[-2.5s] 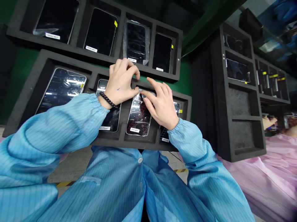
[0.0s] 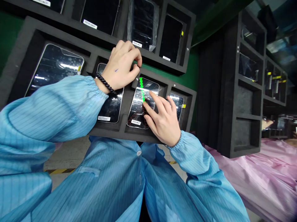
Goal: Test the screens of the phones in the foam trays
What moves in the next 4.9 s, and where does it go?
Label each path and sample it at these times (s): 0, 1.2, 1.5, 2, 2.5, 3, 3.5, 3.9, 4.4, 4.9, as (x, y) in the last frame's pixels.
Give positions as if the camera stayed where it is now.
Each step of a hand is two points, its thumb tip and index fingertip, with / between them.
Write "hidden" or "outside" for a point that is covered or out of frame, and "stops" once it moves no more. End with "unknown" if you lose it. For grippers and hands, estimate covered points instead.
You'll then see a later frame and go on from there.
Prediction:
right hand: (145, 114)/(143, 104) (149, 135)/(146, 125) (150, 139)/(147, 129) (152, 135)/(148, 128) (132, 135)/(128, 127) (135, 130)/(131, 124) (135, 130)/(131, 124) (134, 131)/(129, 125) (140, 121)/(136, 117) (147, 112)/(143, 109)

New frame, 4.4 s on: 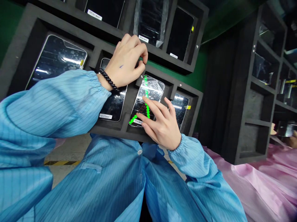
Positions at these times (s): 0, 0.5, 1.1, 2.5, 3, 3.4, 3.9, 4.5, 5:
left hand: (140, 63)/(144, 64) (139, 63)/(145, 65) (141, 63)/(145, 63) (145, 62)/(147, 63) (165, 69)/(156, 76) (169, 71)/(157, 79) (169, 71)/(155, 79) (168, 70)/(155, 76) (168, 70)/(154, 76)
right hand: (142, 121)/(138, 116) (150, 112)/(146, 108) (159, 102)/(154, 98) (209, 124)/(210, 106) (194, 132)/(205, 119) (187, 112)/(186, 104) (181, 116)/(180, 108) (173, 128)/(169, 119) (165, 140)/(161, 129)

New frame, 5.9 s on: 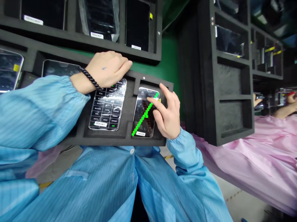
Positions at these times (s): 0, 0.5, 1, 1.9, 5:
left hand: (130, 62)/(123, 72) (131, 62)/(128, 72) (130, 62)/(123, 72) (130, 62)/(122, 73) (138, 65)/(136, 62)
right hand: (154, 109)/(147, 100) (143, 98)/(141, 91) (146, 108)/(143, 100) (151, 128)/(147, 118) unknown

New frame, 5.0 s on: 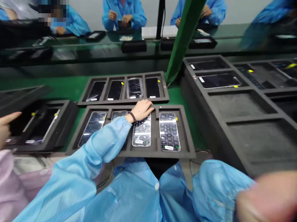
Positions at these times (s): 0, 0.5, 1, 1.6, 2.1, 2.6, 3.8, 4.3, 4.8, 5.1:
left hand: (154, 107)/(153, 106) (154, 109)/(152, 108) (142, 122)/(147, 118) (142, 127)/(149, 127) (143, 127)/(151, 122) (117, 159)/(128, 141) (130, 169)/(135, 148) (131, 169)/(134, 146) stops

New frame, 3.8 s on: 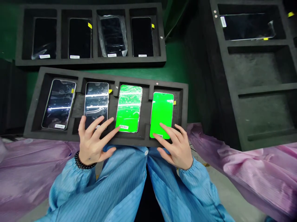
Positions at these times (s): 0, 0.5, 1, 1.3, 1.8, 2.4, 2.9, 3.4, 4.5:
smartphone with smooth film and yellow tab: (161, 115) (161, 115) (161, 115) (161, 115) (161, 115) (163, 118) (170, 120) (175, 140) (169, 138)
left hand: (116, 148)/(120, 127) (117, 148)/(119, 125) (117, 149)/(118, 124) (116, 148)/(118, 124) (133, 124)/(141, 103) (171, 94)/(163, 94) (171, 114)/(170, 109) unknown
right hand: (159, 146)/(154, 135) (159, 146)/(154, 133) (159, 147)/(154, 131) (160, 145)/(155, 133) (178, 116)/(176, 107) (178, 102)/(178, 105) (191, 112)/(189, 111) (212, 169)/(201, 173) (203, 109)/(194, 121)

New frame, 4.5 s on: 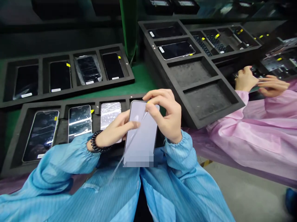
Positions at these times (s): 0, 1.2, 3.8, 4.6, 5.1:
smartphone with smooth film and yellow tab: (141, 133) (144, 119) (140, 109) stops
smartphone with wrinkled film: (111, 119) (111, 119) (136, 138) (127, 145) (128, 148)
left hand: (141, 124)/(140, 121) (139, 112)/(138, 113) unknown
right hand: (145, 103)/(146, 113) (173, 117)/(171, 115) (153, 116)/(152, 113) (138, 157)/(141, 158) (144, 153)/(147, 156)

